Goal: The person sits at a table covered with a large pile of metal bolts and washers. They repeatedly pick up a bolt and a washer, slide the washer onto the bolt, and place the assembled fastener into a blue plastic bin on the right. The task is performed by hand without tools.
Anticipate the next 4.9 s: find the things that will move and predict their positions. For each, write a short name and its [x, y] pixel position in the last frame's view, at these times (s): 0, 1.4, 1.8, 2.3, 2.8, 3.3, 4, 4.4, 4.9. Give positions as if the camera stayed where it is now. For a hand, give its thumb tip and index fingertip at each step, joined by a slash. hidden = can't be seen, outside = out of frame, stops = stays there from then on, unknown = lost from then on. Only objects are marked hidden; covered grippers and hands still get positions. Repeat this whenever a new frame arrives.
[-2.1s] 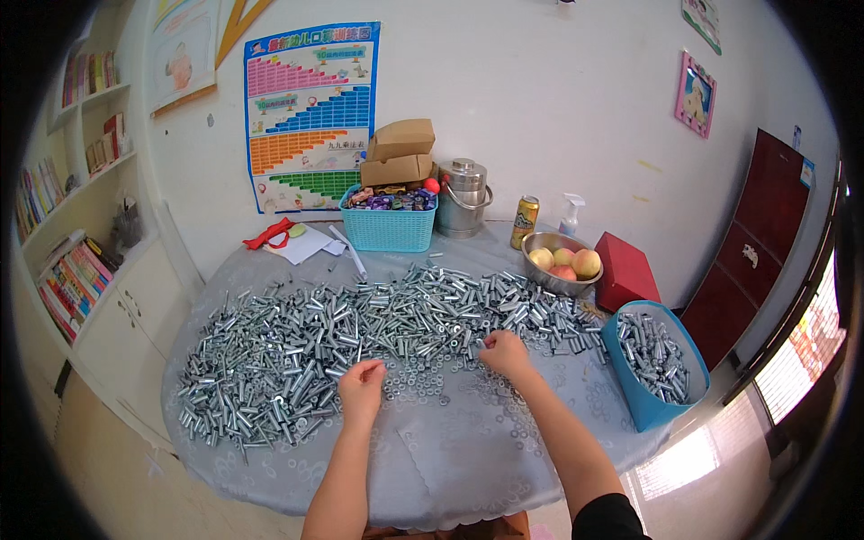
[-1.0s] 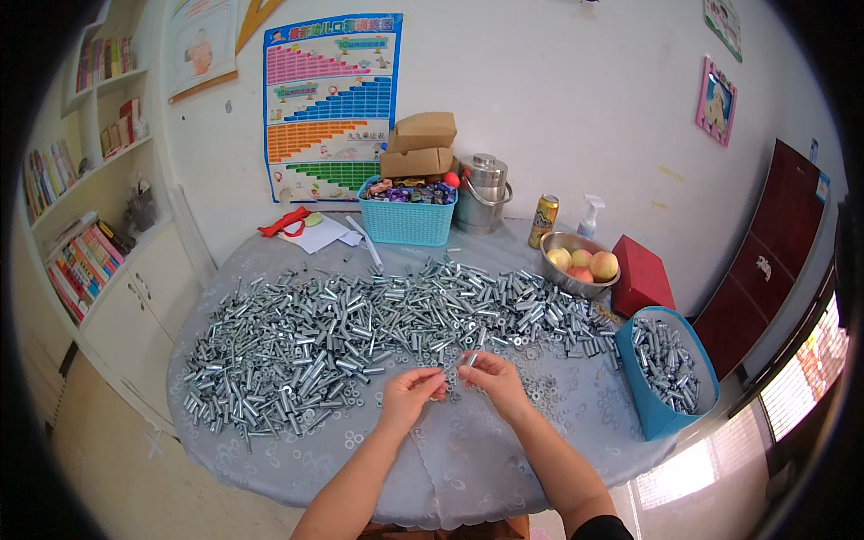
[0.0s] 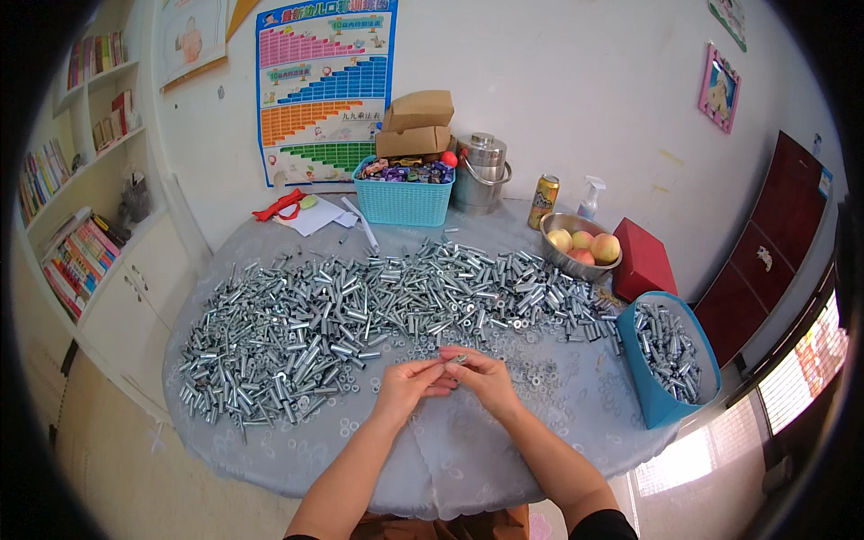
metal sleeve: [456, 359] [436, 353] [446, 359] [445, 359] [440, 355] [446, 360] stops
left hand: [439, 367]/[447, 359] [426, 358]/[429, 354] [433, 363]/[437, 360] [431, 361]/[436, 360] [428, 360]/[434, 358] [433, 363]/[437, 364] stops
right hand: [452, 366]/[445, 357] [450, 375]/[457, 369] [468, 354]/[468, 350] [463, 362]/[461, 359] [452, 389]/[458, 378] [469, 361]/[466, 347] [468, 367]/[467, 357] stops

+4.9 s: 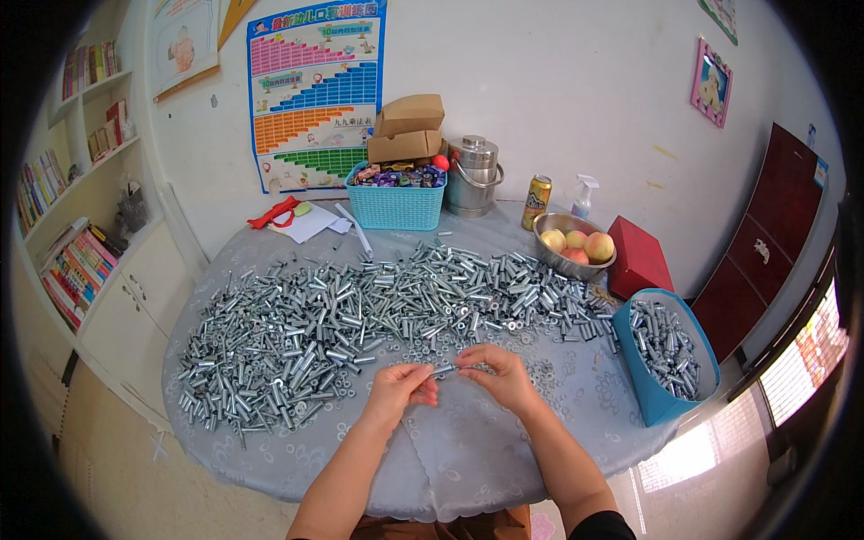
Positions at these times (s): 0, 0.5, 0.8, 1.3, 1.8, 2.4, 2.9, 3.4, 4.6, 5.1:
steel bolt: [441, 370] [441, 371] [441, 369] [436, 364] [434, 363] [496, 340] [664, 338] hidden hidden hidden
metal sleeve: [444, 369] [443, 369] [442, 369] [437, 364] [436, 362] [497, 340] [664, 338] hidden hidden hidden
small hex nut: [458, 366] [456, 367] [457, 367] [451, 361] [448, 358] [512, 342] hidden hidden hidden hidden
steel bolt: hidden hidden hidden hidden hidden hidden hidden hidden [366, 394] [407, 385]
metal sleeve: hidden hidden hidden hidden hidden hidden hidden hidden [415, 392] [432, 392]
left hand: [428, 367]/[434, 374] [429, 367]/[436, 374] [427, 366]/[434, 374] [422, 363]/[430, 370] [420, 362]/[427, 367] [432, 364]/[439, 361] [421, 356]/[428, 351] [316, 338]/[321, 331] [358, 384]/[354, 375] [396, 381]/[391, 375]
right hand: [463, 371]/[461, 361] [461, 366]/[462, 363] [462, 370]/[464, 362] [475, 351]/[461, 367] [473, 354]/[457, 359] [502, 347]/[502, 335] [660, 341]/[666, 330] [452, 385]/[444, 375] [424, 400]/[419, 388] [443, 401]/[441, 388]

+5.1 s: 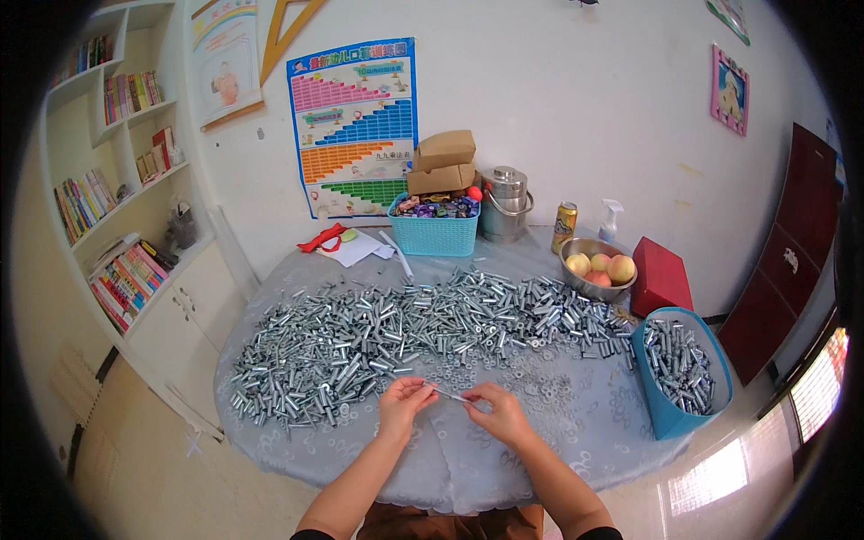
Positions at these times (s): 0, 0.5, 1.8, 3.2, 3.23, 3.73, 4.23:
steel bolt: [439, 391] [460, 397] [453, 395] [451, 394] stops
left hand: [429, 388]/[426, 383] [450, 397]/[455, 393] [441, 395]/[448, 393] stops
right hand: [469, 407]/[468, 395] [476, 400]/[473, 389] [479, 391]/[476, 386] [473, 385]/[473, 383] [473, 386]/[473, 383] [469, 391]/[469, 381] [478, 386]/[475, 380]

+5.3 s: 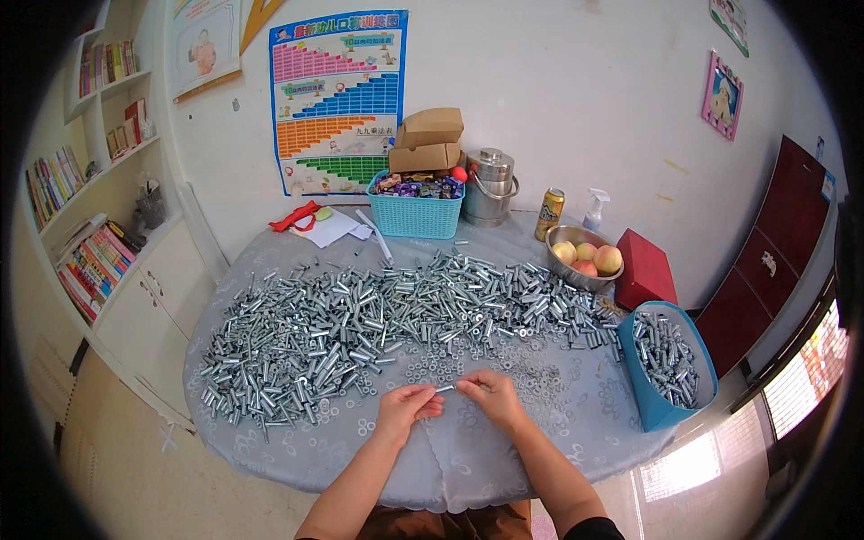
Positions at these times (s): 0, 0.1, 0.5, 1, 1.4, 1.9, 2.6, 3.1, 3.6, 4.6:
steel bolt: [441, 390] [444, 390] [435, 385] [447, 389] [495, 355] [654, 338] hidden hidden hidden hidden
metal sleeve: [445, 389] [448, 390] [438, 385] [448, 388] [496, 356] [654, 338] hidden hidden hidden hidden
small hex nut: [458, 387] [459, 388] [450, 382] [462, 387] [510, 358] hidden hidden hidden hidden hidden
metal sleeve: hidden hidden hidden hidden hidden hidden hidden [489, 362] [475, 378] [445, 386]
left hand: [429, 389]/[434, 388] [433, 391]/[438, 389] [423, 386]/[428, 384] [432, 390]/[436, 385] [427, 386]/[433, 380] [411, 380]/[416, 378] [367, 375]/[367, 370] [352, 365]/[350, 363] [429, 381]/[424, 372] [430, 390]/[432, 389]
right hand: [463, 385]/[460, 385] [467, 379]/[464, 391] [468, 377]/[457, 379] [474, 371]/[462, 379] [500, 364]/[502, 351] [653, 341]/[653, 333] [556, 359]/[557, 349] [492, 370]/[490, 355] [482, 381]/[482, 369] [514, 376]/[519, 367]

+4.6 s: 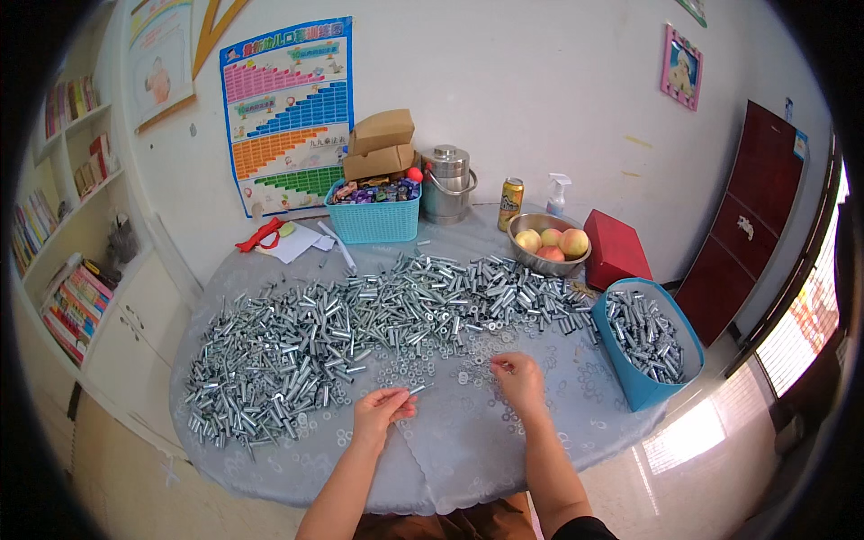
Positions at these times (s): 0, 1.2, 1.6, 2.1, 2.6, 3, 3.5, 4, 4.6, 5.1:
steel bolt: [413, 391] [420, 395] [395, 384] [405, 390] [414, 397] [414, 396] [407, 391] [416, 396] [423, 399] [415, 393]
metal sleeve: [417, 389] [423, 393] [398, 382] [408, 387] [418, 395] [417, 395] [409, 389] [420, 395] [426, 398] [418, 392]
small hex nut: hidden hidden hidden hidden hidden hidden hidden [447, 387] [438, 396] [430, 388]
left hand: [403, 395]/[405, 393] [406, 396]/[410, 396] [384, 386]/[388, 385] [394, 390]/[397, 388] [402, 396]/[405, 396] [401, 396]/[405, 396] [394, 393]/[398, 391] [403, 396]/[407, 396] [410, 398]/[412, 397] [403, 394]/[406, 393]
right hand: [487, 372]/[491, 362] [439, 390]/[438, 383] [418, 421]/[414, 411] [428, 397]/[427, 392] [437, 385]/[431, 381] [431, 392]/[427, 384] [503, 375]/[511, 370] [451, 390]/[449, 380] [445, 387]/[445, 398] [446, 386]/[439, 395]

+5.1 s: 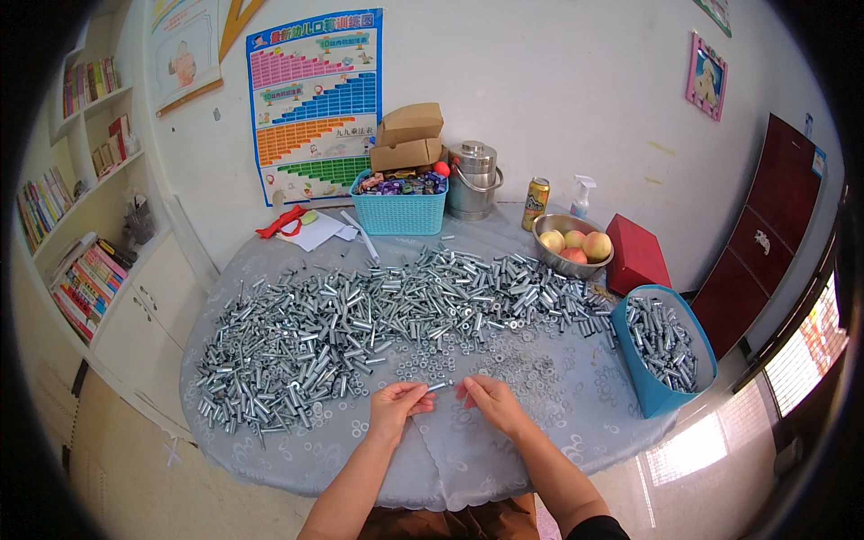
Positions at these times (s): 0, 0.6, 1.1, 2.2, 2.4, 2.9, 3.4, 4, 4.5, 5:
steel bolt: [435, 387] [446, 392] [641, 329] hidden hidden hidden hidden hidden hidden hidden
metal sleeve: [437, 386] [448, 392] [641, 329] hidden hidden hidden hidden hidden hidden hidden
left hand: [422, 388]/[425, 386] [429, 392]/[431, 387] [413, 380]/[419, 376] [405, 427]/[408, 412] [403, 427]/[406, 414] [397, 422]/[400, 416] [399, 423]/[398, 419] [405, 403]/[405, 398] [350, 391]/[350, 383] [342, 393]/[334, 386]
right hand: [467, 381]/[458, 390] [457, 390]/[451, 383] [643, 336]/[644, 328] [449, 412]/[442, 408] [451, 414]/[444, 410] [448, 415]/[443, 414] [448, 416]/[442, 413] [431, 431]/[428, 421] [445, 415]/[443, 409] [457, 407]/[451, 402]

